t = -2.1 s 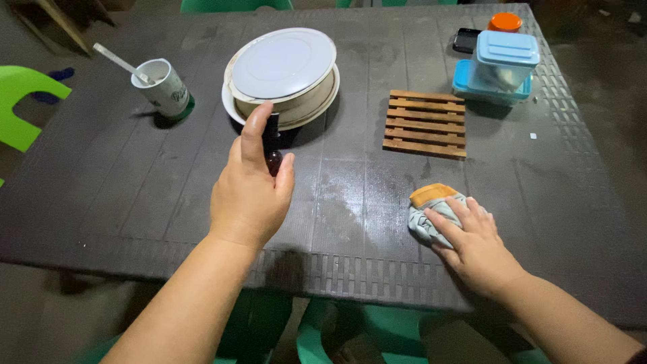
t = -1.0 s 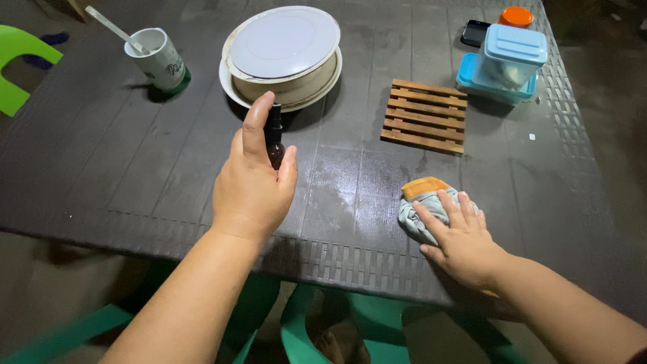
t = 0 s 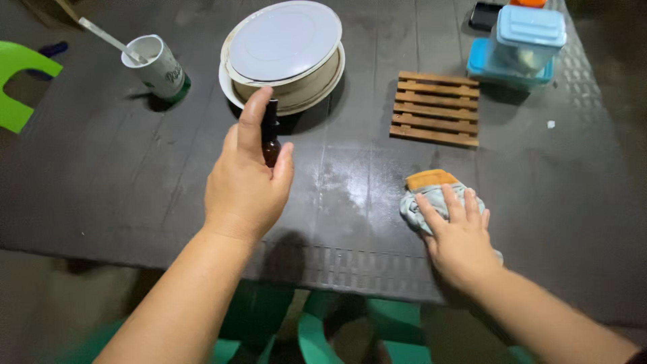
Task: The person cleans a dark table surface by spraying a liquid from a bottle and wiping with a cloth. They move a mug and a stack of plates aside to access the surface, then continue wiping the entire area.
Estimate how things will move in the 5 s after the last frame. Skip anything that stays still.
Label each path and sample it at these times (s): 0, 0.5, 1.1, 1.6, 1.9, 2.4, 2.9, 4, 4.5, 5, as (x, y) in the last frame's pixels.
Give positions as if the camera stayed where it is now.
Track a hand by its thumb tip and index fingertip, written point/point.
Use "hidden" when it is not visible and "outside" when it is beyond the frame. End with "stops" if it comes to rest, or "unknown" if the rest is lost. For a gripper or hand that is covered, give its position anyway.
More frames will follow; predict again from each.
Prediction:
dark brown spray bottle: (270, 145) (262, 131) (253, 127) (257, 130) (259, 132) (261, 132) (260, 129) (252, 129) (250, 130) (244, 131)
light blue cloth with orange trim: (435, 200) (353, 232) (457, 181) (346, 183) (314, 245) (356, 154) (322, 190) (416, 165) (334, 240) (506, 188)
left hand: (288, 153)/(264, 91) (278, 143)/(259, 80) (271, 138)/(249, 77) (273, 139)/(250, 77) (276, 141)/(254, 81) (275, 143)/(255, 80) (274, 141)/(254, 79) (270, 141)/(249, 76) (266, 142)/(244, 77) (262, 143)/(238, 79)
right hand: (426, 236)/(417, 195) (383, 259)/(341, 236) (447, 216)/(442, 174) (357, 217)/(325, 186) (331, 278)/(295, 259) (388, 173)/(345, 160) (298, 222)/(298, 220) (433, 195)/(400, 169) (366, 270)/(325, 257) (516, 218)/(490, 192)

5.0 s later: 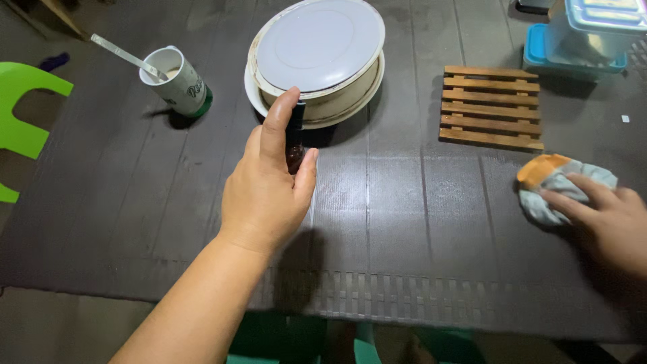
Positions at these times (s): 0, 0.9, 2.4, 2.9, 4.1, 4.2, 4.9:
dark brown spray bottle: (294, 150) (291, 157) (180, 230) (193, 200) hidden hidden (165, 163)
light blue cloth with orange trim: (561, 187) (352, 253) (515, 217) stops
left hand: (312, 160)/(290, 93) (309, 162)/(283, 99) (185, 248)/(186, 207) (197, 223)/(200, 173) (309, 172)/(315, 124) (292, 169)/(291, 122) (171, 183)/(152, 148)
right hand: (574, 219)/(543, 192) (385, 287)/(346, 269) (531, 263)/(498, 225) stops

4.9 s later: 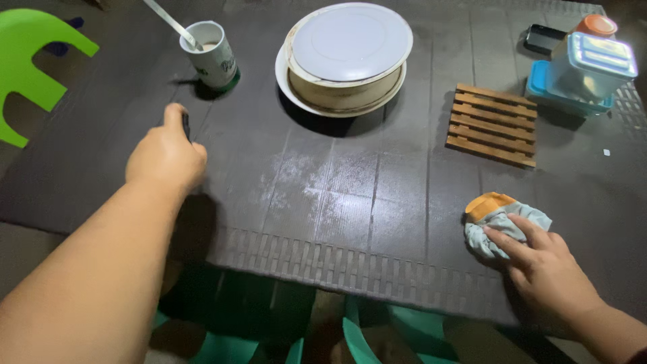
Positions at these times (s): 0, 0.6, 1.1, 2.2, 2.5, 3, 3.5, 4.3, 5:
dark brown spray bottle: (186, 127) (198, 128) (201, 130) (210, 122) (208, 123) (208, 122) (210, 118) (197, 125) (169, 108)
light blue cloth with orange trim: (503, 224) (393, 185) (334, 181) (411, 167) (358, 170) (305, 242) (384, 166) (300, 139) (264, 201)
left hand: (190, 147)/(176, 111) (201, 151)/(189, 111) (203, 149)/(192, 109) (218, 141)/(202, 97) (217, 142)/(197, 94) (221, 139)/(189, 85) (226, 127)/(189, 76) (217, 134)/(172, 81) (193, 110)/(141, 64)
right hand: (511, 268)/(486, 231) (386, 223)/(377, 189) (337, 216)/(320, 190) (420, 203)/(396, 175) (367, 205)/(346, 180) (329, 275)/(291, 263) (400, 203)/(377, 178) (308, 168)/(293, 147) (285, 226)/(246, 216)

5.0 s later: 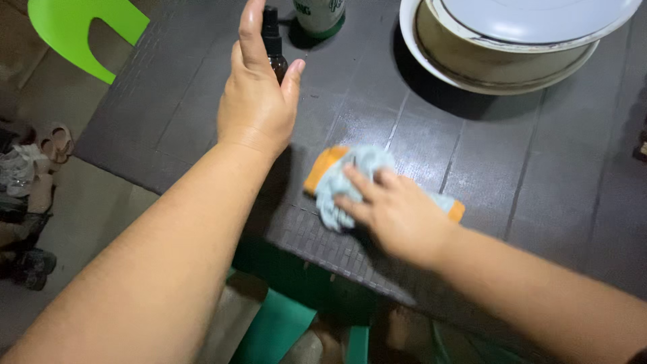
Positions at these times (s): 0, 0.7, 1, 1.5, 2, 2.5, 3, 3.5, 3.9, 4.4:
dark brown spray bottle: (275, 61) (281, 71) (283, 74) (292, 88) (293, 107) (297, 113) (292, 124) (241, 115) (189, 115) (152, 55)
light blue cloth with orange trim: (359, 186) (369, 101) (363, 84) (329, 180) (382, 239) (376, 141) (413, 219) (426, 208) stops
left hand: (299, 64)/outside (302, 76)/(261, 12) (301, 79)/(266, 19) (306, 94)/(284, 28) (306, 115)/(289, 53) (310, 122)/(308, 61) (299, 133)/(306, 80) (246, 123)/(237, 84) (196, 115)/(179, 73) (158, 50)/(129, 1)
right hand: (379, 220)/(336, 199) (386, 135)/(359, 109) (370, 128)/(353, 95) (353, 215)/(311, 196) (424, 269)/(372, 253) (390, 183)/(359, 155) (436, 270)/(397, 235) (445, 261)/(410, 221) stops

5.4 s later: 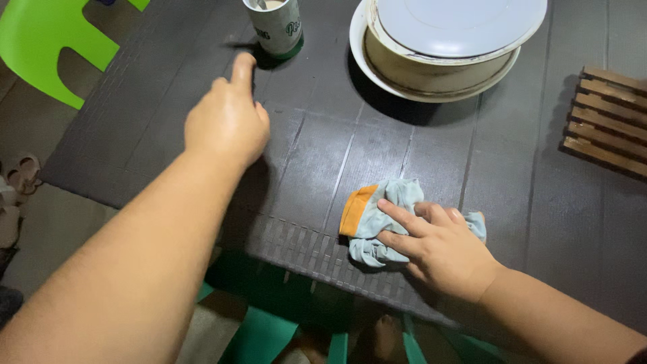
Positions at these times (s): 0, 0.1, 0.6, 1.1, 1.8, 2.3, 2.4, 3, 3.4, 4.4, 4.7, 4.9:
dark brown spray bottle: hidden hidden (218, 130) (139, 146) (164, 126) (142, 172) (137, 174) (147, 173) stops
light blue cloth with orange trim: (390, 221) (390, 222) (391, 222) (389, 220) (391, 218) (390, 213) (391, 212) (365, 207) (343, 208) (335, 218) stops
left hand: (256, 107)/(245, 63) (260, 113)/(252, 72) (218, 150)/(207, 106) (138, 160)/(116, 117) (187, 139)/(106, 84) (168, 171)/(127, 159) (165, 172)/(122, 161) (174, 178)/(132, 159) (169, 178)/(131, 160) (172, 175)/(134, 154) stops
right hand: (413, 270)/(377, 234) (413, 269)/(377, 233) (416, 271)/(377, 235) (414, 270)/(378, 234) (413, 267)/(378, 233) (409, 261)/(379, 229) (406, 261)/(381, 227) (347, 249)/(346, 216) (333, 253)/(325, 221) (325, 268)/(313, 230) stops

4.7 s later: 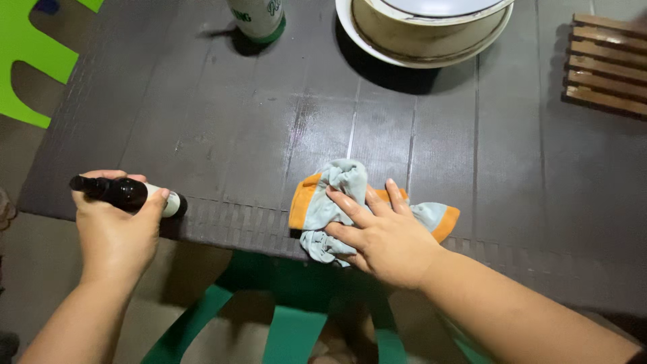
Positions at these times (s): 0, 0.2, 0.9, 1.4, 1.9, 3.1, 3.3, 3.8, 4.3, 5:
dark brown spray bottle: (132, 195) (136, 196) (139, 193) (148, 162) (188, 142) (255, 108) (253, 104) (252, 105) (255, 104) (258, 94)
light blue cloth with orange trim: (346, 211) (346, 211) (347, 211) (348, 216) (356, 172) (375, 135) (374, 137) (375, 135) (378, 139) (344, 207)
left hand: (164, 194)/(120, 178) (168, 194)/(125, 178) (167, 195)/(125, 176) (176, 162)/(131, 144) (220, 142)/(188, 130) (279, 123)/(254, 103) (276, 124)/(255, 108) (277, 124)/(250, 103) (279, 126)/(251, 97) (285, 115)/(255, 87)
right hand: (346, 261)/(328, 229) (346, 260)/(325, 229) (351, 259)/(328, 228) (360, 264)/(334, 233) (374, 203)/(345, 185) (368, 195)/(361, 147) (366, 206)/(361, 150) (358, 225)/(363, 151) (365, 232)/(365, 154) (370, 250)/(339, 227)

